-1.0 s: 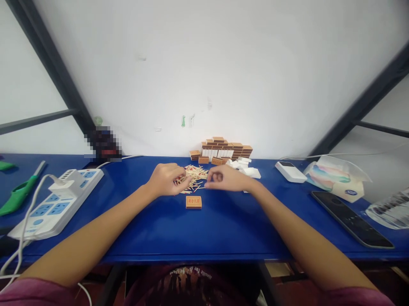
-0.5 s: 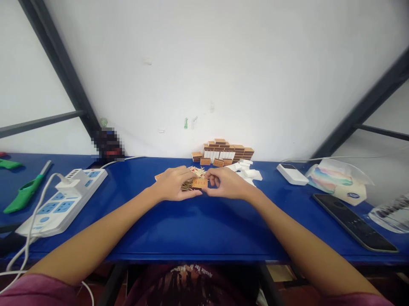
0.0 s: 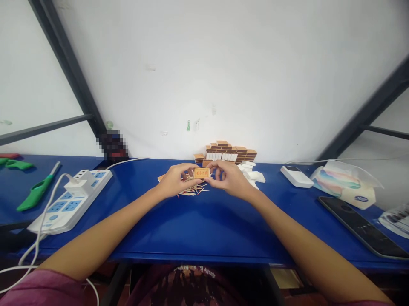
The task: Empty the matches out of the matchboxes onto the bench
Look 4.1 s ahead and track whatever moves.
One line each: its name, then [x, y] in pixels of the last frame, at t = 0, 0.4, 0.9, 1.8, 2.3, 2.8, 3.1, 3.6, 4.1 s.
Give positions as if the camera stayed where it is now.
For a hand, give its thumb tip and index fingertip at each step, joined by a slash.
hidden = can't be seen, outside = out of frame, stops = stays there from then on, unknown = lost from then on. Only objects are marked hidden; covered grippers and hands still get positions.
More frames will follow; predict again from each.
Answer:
orange matchbox sleeve: [202, 173] [199, 172] [208, 166] [258, 147] [259, 153] [257, 153] [246, 155] [247, 157] [249, 160]
white matchbox tray with matches: hidden [190, 175] [194, 171] [195, 174] [194, 172] [193, 174] [195, 175] [195, 175] [198, 181]
right hand: [205, 180]/[207, 170] [201, 176]/[204, 174] [212, 162]/[215, 168] [263, 142]/[264, 149] [250, 151]/[257, 152] [251, 153]/[255, 148] [241, 156]/[244, 150] [230, 160]/[228, 154] [200, 173]/[204, 184]

